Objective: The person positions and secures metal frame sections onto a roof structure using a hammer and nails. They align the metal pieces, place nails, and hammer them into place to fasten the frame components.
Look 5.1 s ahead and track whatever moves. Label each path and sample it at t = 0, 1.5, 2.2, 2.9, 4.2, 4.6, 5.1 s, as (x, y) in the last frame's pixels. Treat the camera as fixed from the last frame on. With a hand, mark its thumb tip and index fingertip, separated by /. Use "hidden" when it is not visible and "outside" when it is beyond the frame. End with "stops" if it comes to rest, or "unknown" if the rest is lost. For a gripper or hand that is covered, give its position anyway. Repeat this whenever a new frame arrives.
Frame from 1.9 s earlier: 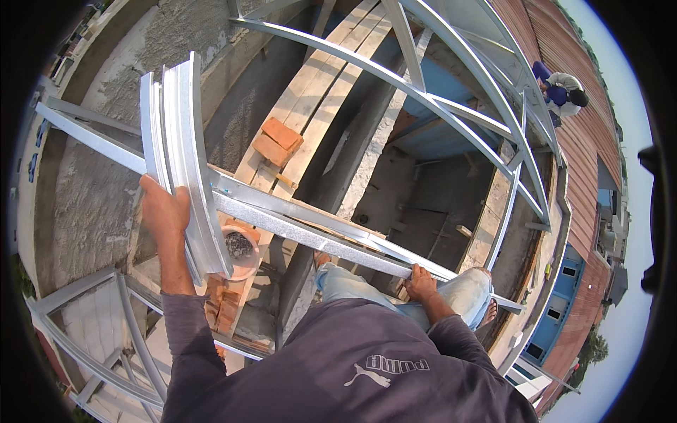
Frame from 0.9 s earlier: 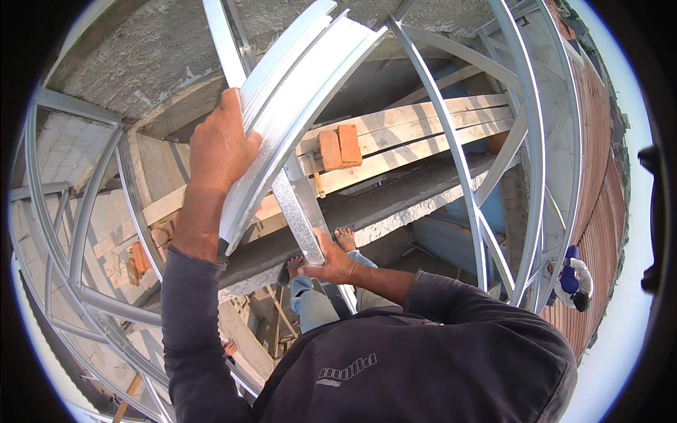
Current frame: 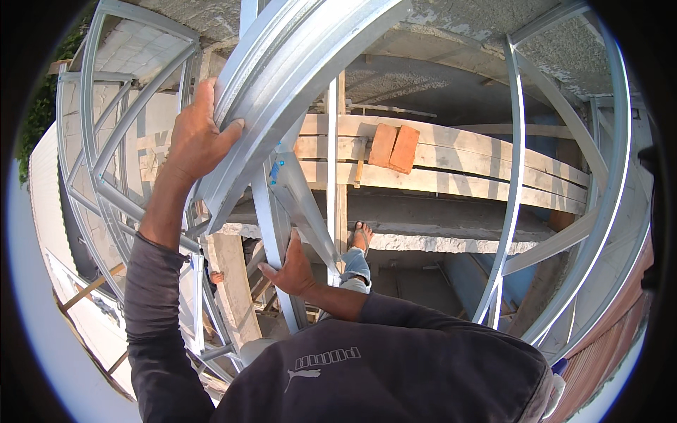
bundle of short silver metal channels: (277, 85) (282, 85) (252, 147) (464, 228) (443, 153) stops
left hand: (236, 121)/(221, 81) (250, 111)/(233, 80) (243, 170)/(216, 145) (453, 248)/(425, 228) (287, 319)/(256, 327) (267, 317)/(243, 326) (261, 319)/(240, 340)
right hand: (262, 266)/(293, 229) (277, 256)/(301, 220) (310, 250)/(317, 226) (480, 247)/(455, 229) (436, 160)/(455, 145) stops

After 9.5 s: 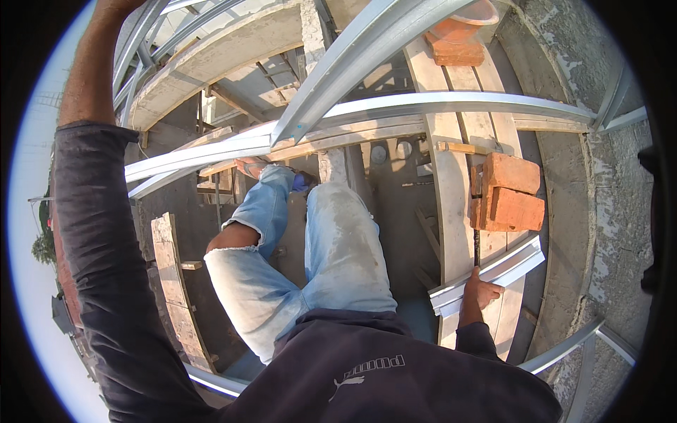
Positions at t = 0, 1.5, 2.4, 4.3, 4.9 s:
hammer with wooden handle: (464, 148) (464, 148) (464, 148) (501, 253) (497, 294)
right hand: (478, 269)/(506, 290) (465, 282)/(476, 295) (452, 251)/(452, 254) (492, 244)/(489, 252) (495, 286)/(504, 296)

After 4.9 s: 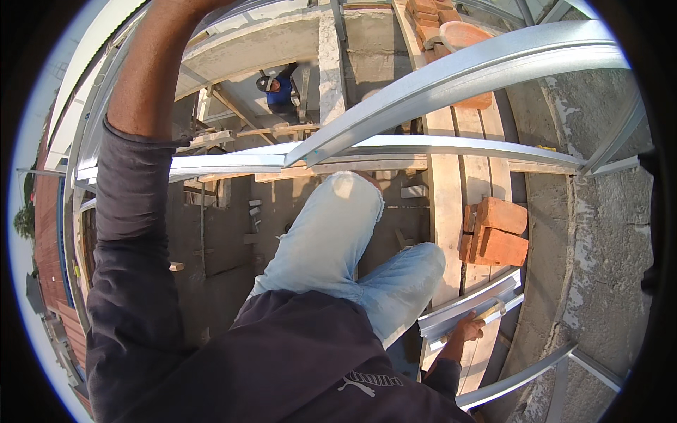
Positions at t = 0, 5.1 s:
hammer with wooden handle: (476, 319) (457, 347)
right hand: (475, 312)/(483, 321) (334, 206)/(329, 203)

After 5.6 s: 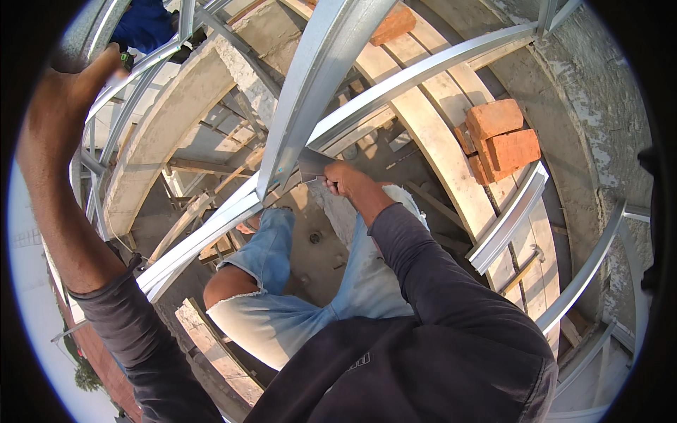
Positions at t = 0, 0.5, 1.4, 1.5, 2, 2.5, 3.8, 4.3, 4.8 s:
single short silver metal channel: (314, 166) (307, 168) (333, 162) (361, 156) (485, 218) (526, 254) (528, 246) stops
left hand: (100, 68)/(64, 78) (109, 66)/(68, 51) (290, 160)/(280, 145) (287, 158)/(280, 144) (279, 162)/(275, 146) (270, 163)/(267, 145) (256, 168)/(258, 154) (258, 167)/(254, 156) (263, 168)/(261, 155)
right hand: (326, 175)/(322, 179) (323, 172)/(322, 176) (345, 167)/(342, 171) (364, 163)/(360, 168) (500, 269)/(499, 247) (520, 273)/(532, 263) (497, 211)/(523, 209) stops

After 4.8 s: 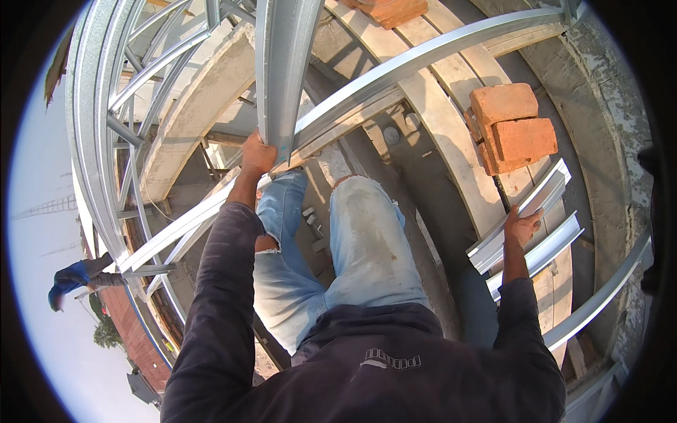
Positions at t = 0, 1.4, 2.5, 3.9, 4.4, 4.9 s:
left hand: (271, 144)/(271, 133) (268, 146)/(269, 133) (284, 150)/(281, 135) (295, 158)/(295, 141) (299, 154)/(301, 139) (302, 155)/(304, 140)
right hand: (516, 207)/(545, 209) (512, 209)/(542, 212) (518, 205)/(546, 212) (450, 78)/(457, 75) outside (388, 3)/outside

